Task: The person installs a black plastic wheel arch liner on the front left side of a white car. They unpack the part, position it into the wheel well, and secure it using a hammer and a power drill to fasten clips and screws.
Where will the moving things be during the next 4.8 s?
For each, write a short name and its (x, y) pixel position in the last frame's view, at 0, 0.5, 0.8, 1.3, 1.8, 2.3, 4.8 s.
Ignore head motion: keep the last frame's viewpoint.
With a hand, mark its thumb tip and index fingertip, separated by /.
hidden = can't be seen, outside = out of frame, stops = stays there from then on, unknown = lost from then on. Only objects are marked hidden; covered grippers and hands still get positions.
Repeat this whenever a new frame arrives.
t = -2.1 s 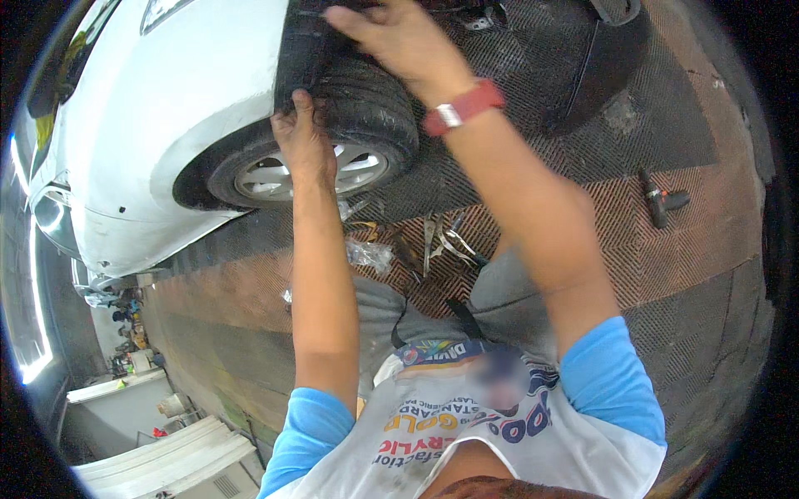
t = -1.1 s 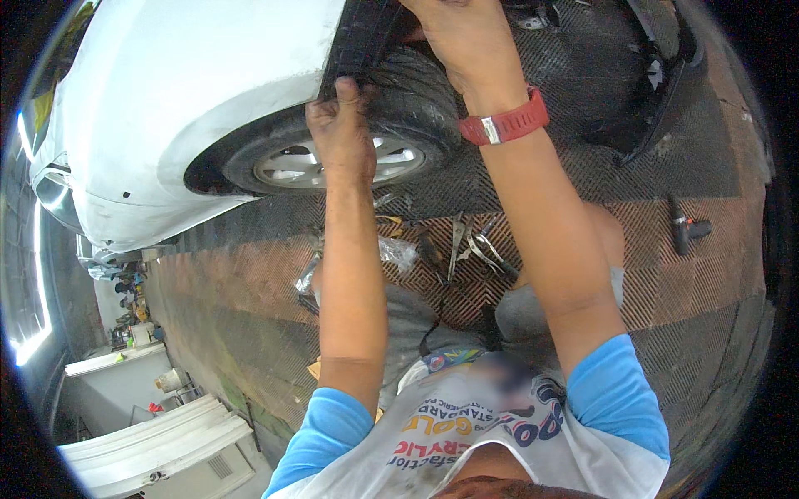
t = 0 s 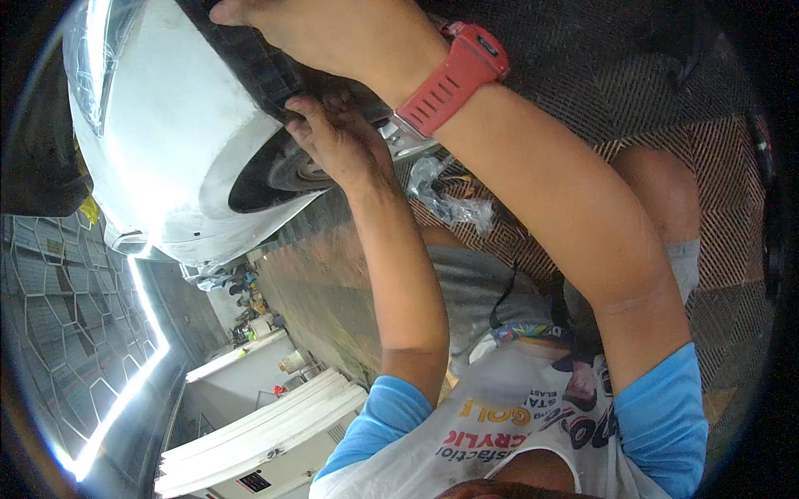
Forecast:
black plastic bracket: (243, 50) (278, 35) (314, 11) outside outside (325, 5) hidden
left hand: (288, 102)/(300, 89) (297, 99)/(303, 84) (312, 84)/(316, 86) (327, 76)/(319, 74) (317, 78)/(315, 71) (307, 77)/(303, 68) (307, 204)/(320, 136)
right hand: outside outside (249, 9)/outside outside outside (267, 0)/outside outside

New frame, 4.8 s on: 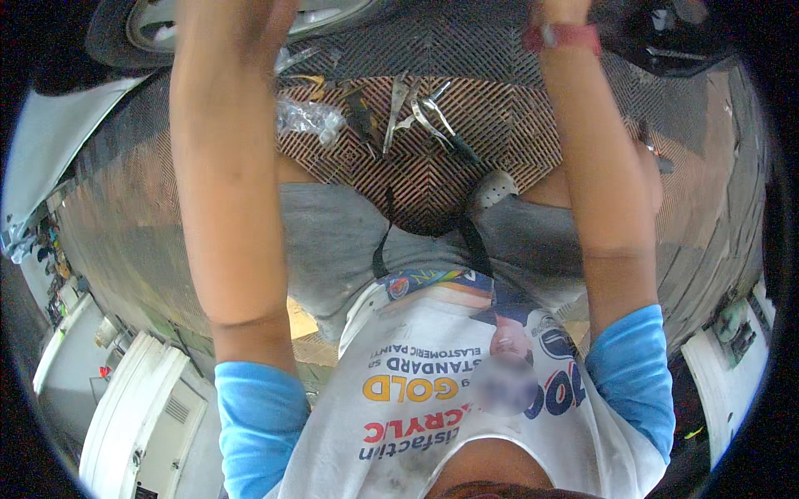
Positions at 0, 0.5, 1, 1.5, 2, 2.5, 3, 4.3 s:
ratchet wrench with teal handle: (447, 127) (447, 127) (447, 127) (447, 127) (447, 127) (447, 127) (447, 127) (463, 93)
small metal bolt: hidden hidden hidden hidden (294, 170) (321, 145) (293, 107) outside
right hand: outside (359, 136)/(361, 125) (320, 166)/(313, 149) (273, 131)/(272, 128) (293, 179)/(295, 170) (408, 120)/(419, 114) (434, 106)/(439, 85) (448, 111)/(457, 83)

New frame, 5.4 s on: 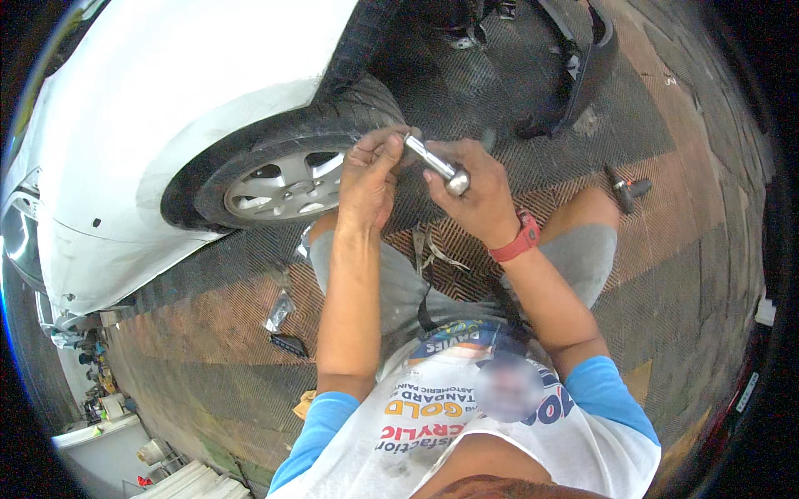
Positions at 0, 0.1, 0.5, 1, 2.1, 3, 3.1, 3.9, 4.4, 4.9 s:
ratchet wrench with teal handle: (459, 178) (473, 158) (462, 153) (446, 54) hidden (425, 1) outside outside (443, 13) (442, 36)
left hand: (394, 139)/(403, 130) (395, 141)/(405, 130) (411, 102)/(421, 91) (382, 23)/(424, 20) (378, 8)/outside (398, 3)/outside (401, 3)/outside outside outside outside
right hand: (434, 173)/(434, 147) (437, 174)/(435, 145) (436, 145)/(444, 116) (429, 27)/(436, 16) (414, 4)/outside outside outside (414, 6)/outside (424, 25)/outside (443, 36)/(450, 11)

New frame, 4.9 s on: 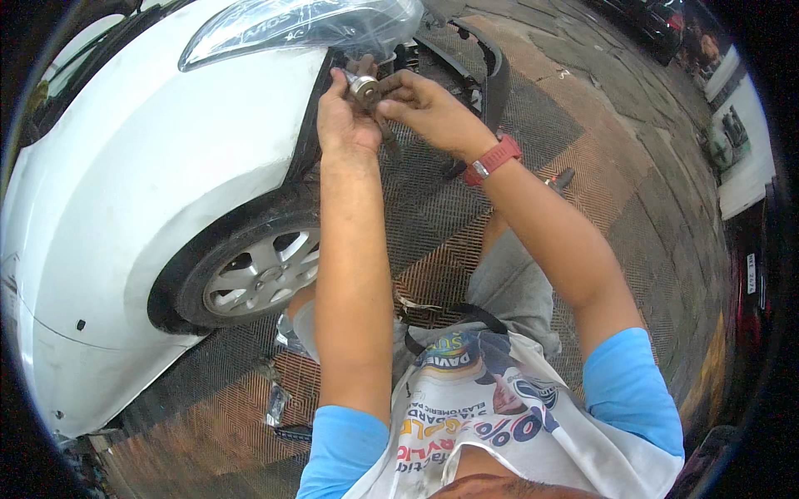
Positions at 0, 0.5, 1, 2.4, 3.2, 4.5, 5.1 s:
black plastic bracket: (312, 122) (308, 122) (310, 122) hidden (298, 153) stops
ratchet wrench with teal handle: (378, 112) (377, 114) (376, 98) (373, 131) (364, 87) (357, 77) (344, 130)
left hand: (331, 68)/(354, 60) (328, 68)/(357, 61) (332, 65)/(358, 59) (342, 84)/(357, 65) (331, 87)/(355, 58) stops
right hand: (377, 111)/(377, 90) (375, 109)/(376, 86) (374, 106)/(378, 87) (352, 98)/(381, 89) (371, 94)/(381, 74) (373, 87)/(372, 70) (340, 95)/(349, 85)

